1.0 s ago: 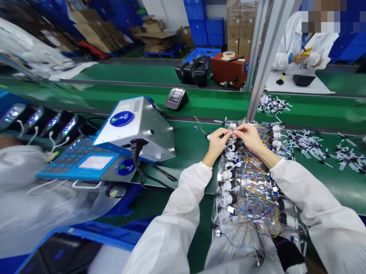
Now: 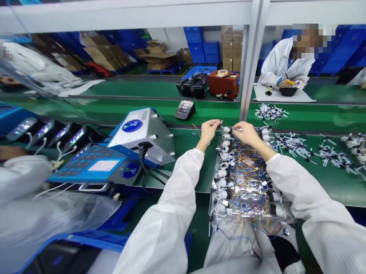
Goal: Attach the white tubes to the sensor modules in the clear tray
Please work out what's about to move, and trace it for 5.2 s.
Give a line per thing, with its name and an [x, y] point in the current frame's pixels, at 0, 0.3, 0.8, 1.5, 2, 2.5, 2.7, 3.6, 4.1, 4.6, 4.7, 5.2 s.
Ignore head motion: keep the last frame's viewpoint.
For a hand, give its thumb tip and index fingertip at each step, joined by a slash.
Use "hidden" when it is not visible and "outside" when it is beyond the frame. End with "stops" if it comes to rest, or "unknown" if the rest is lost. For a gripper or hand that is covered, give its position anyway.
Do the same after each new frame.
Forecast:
white cylindrical module with wires: [226, 129] [228, 104] [172, 71] [173, 84] [225, 127] [230, 130] stops
small blue module with wires: [235, 129] [231, 127] [242, 122] [255, 118] [282, 110] [270, 85] [251, 99] [228, 129] stops
white tubes with black connector: [219, 123] [218, 84] [141, 48] [148, 65] [214, 121] [218, 127] [221, 128] [221, 130] stops
left hand: [220, 121]/[219, 120] [220, 80]/[215, 75] [117, 39]/[122, 35] [119, 44]/[141, 50] [214, 117]/[212, 118] [219, 125]/[219, 125] [221, 127]/[221, 127] [225, 129]/[226, 130] stops
right hand: [234, 131]/[233, 131] [231, 127]/[232, 114] [242, 124]/[243, 123] [255, 117]/[260, 116] [285, 105]/[292, 105] [270, 86]/[275, 85] [250, 97]/[252, 95] [226, 128]/[227, 128] stops

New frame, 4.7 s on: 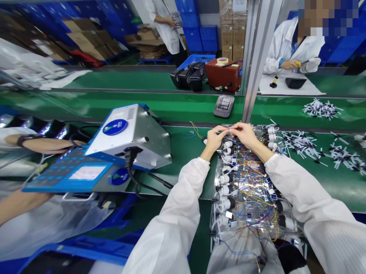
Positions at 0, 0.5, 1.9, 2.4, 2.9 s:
bunch of white tubes with black connectors: [321, 109] [321, 109] [341, 107] [349, 101] hidden
right hand: [229, 130]/[230, 131] [229, 130]/[231, 129] [323, 105]/[339, 105] [347, 99]/[350, 100] unknown

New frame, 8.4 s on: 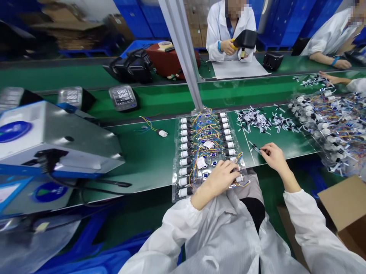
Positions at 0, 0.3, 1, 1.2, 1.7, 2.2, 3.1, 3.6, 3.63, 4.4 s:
white tubes with black connector: [256, 148] [252, 147] [256, 158] [256, 166] [254, 177] [253, 176] [248, 178] [252, 174] [249, 182] [249, 182]
left hand: [235, 177]/[239, 177] [234, 180]/[241, 179] [239, 183]/[240, 177] [241, 183]/[241, 175] [243, 183]/[242, 174] [243, 182]/[241, 174] [243, 180]/[241, 174] [237, 175]/[239, 166] stops
right hand: [262, 149]/[260, 150] [259, 147]/[249, 147] [257, 163]/[257, 160] [250, 172]/[251, 169] [244, 177]/[248, 178] [244, 176]/[250, 178] [242, 178]/[244, 179] [263, 178]/[260, 161] [267, 172]/[264, 159] [273, 149]/[272, 148]

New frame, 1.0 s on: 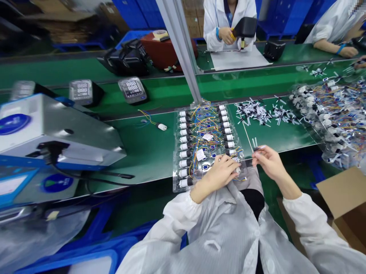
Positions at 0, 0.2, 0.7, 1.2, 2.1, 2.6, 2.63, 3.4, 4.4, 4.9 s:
white tubes with black connector: [255, 148] [255, 156] [252, 166] [251, 165] [245, 166] [250, 163] [247, 169] stops
white tubes with black connector: hidden hidden hidden hidden hidden hidden hidden [269, 137] [251, 159] [251, 160]
left hand: [239, 174]/[240, 168] [241, 173]/[241, 166] [242, 173]/[241, 165] [242, 172]/[240, 165] [242, 171]/[241, 165] [236, 166]/[238, 157] [236, 165]/[238, 157] [237, 165]/[238, 159] stops
right hand: [257, 154]/[257, 151] [250, 162]/[251, 160] [244, 168]/[247, 168] [243, 167]/[249, 169] [241, 168]/[243, 170] [262, 168]/[260, 152] [266, 162]/[263, 150] [273, 141]/[272, 140] [242, 159]/[246, 158] [241, 159]/[247, 161]

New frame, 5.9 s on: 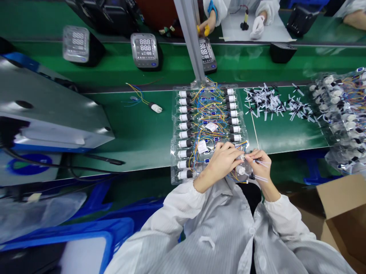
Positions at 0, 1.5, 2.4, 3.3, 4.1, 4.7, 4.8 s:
white tubes with black connector: hidden hidden [272, 120] [257, 130] [252, 147] [251, 144] [250, 144]
left hand: [244, 162]/[244, 154] [244, 163]/[246, 156] [241, 152]/[242, 150] [240, 152]/[241, 146] stops
right hand: [246, 157]/[253, 161] [244, 160]/[249, 159] [268, 118]/[269, 121] [261, 132]/[256, 133] [245, 146]/[250, 148] stops

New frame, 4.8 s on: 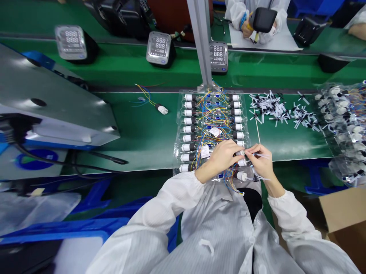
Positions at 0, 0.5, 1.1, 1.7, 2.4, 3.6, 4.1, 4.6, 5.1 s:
white tubes with black connector: [257, 155] [254, 159] [253, 157] [257, 170] stops
white tubes with black connector: hidden hidden hidden [255, 109] [253, 124] [256, 143] [256, 145] [256, 142] [257, 140]
left hand: [244, 156]/[244, 151] [245, 157]/[245, 151] [246, 159]/[246, 152] [241, 149]/[244, 145] [243, 147]/[245, 140] [243, 146]/[245, 140] [243, 146]/[245, 142] [245, 147]/[246, 142] [247, 145]/[247, 138]
right hand: [246, 152]/[251, 154] [247, 154]/[250, 154] [246, 154]/[248, 153] [256, 117]/[251, 115] [257, 130]/[256, 130] [245, 141]/[253, 144] [246, 143]/[251, 146] [247, 143]/[251, 143] [250, 144]/[251, 140]

